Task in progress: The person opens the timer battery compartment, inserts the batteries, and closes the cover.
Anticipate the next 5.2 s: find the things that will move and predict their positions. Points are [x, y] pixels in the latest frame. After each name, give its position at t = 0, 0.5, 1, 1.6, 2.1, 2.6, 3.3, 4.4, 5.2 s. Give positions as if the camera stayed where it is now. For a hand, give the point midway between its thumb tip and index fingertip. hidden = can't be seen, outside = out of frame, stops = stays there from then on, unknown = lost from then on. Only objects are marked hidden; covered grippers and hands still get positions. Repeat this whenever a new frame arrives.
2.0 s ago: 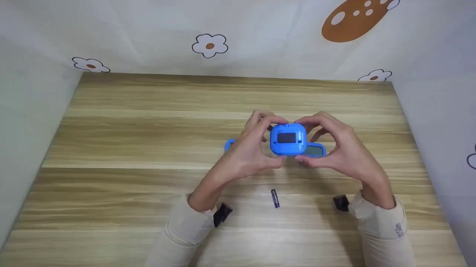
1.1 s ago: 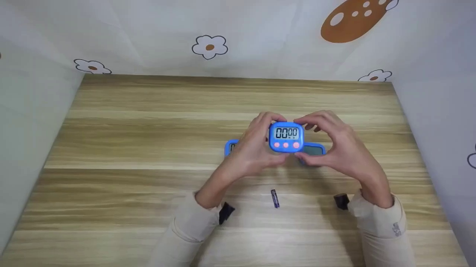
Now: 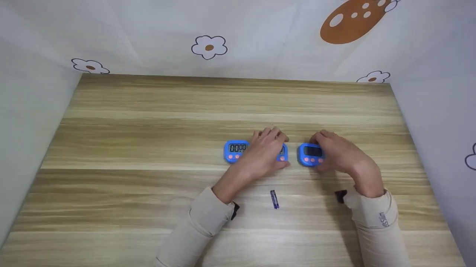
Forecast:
blue digital timer: [312, 154] [294, 140] [291, 140] [284, 136] [285, 131] [284, 135] [278, 139] [282, 141] [284, 143]
blue battery cover: hidden hidden hidden [282, 148] [297, 135] [296, 135] [291, 139] [294, 141] [298, 143]
left hand: [286, 154] [287, 143] [285, 145] [287, 141] [284, 132] [287, 136] [282, 129] [289, 133] [290, 136]
right hand: [309, 159] [296, 145] [294, 141] [294, 142] [293, 137] [291, 141] [286, 143] [291, 144] [293, 148]

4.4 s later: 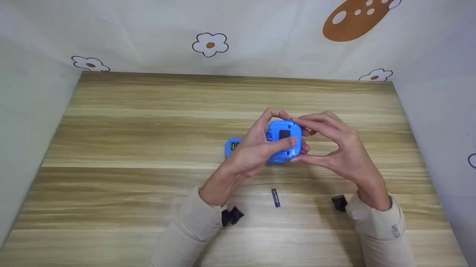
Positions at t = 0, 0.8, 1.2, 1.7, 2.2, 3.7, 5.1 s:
blue digital timer: [284, 139] [286, 142] [284, 142] [280, 134] [277, 125] [277, 127] [283, 129]
blue battery cover: [297, 140] [301, 142] [298, 141] [311, 137] [311, 174] stops
dark AAA battery: [276, 197] [276, 197] [276, 197] [276, 197] [276, 197] [275, 198] [294, 129]
right hand: [293, 143] [295, 147] [298, 147] [307, 146] [309, 177] [271, 201] [297, 134]

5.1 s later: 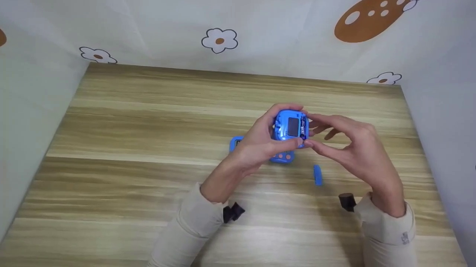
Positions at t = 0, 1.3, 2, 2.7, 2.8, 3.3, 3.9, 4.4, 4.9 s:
blue battery cover: [318, 175] [318, 174] [318, 161] [302, 134] [302, 134] [301, 133] [298, 130] [300, 133] [306, 138]
right hand: [305, 134] [314, 177] [315, 164] [299, 140] [300, 140] [300, 139] [302, 135] [302, 136] [300, 138]

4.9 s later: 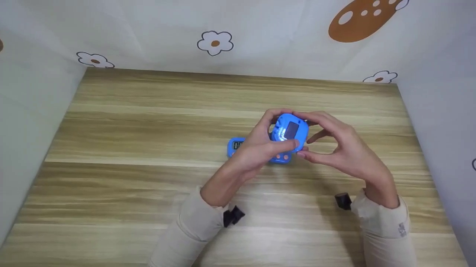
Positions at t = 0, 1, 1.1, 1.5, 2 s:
blue battery cover: [302, 137] [292, 140] [291, 140] hidden hidden

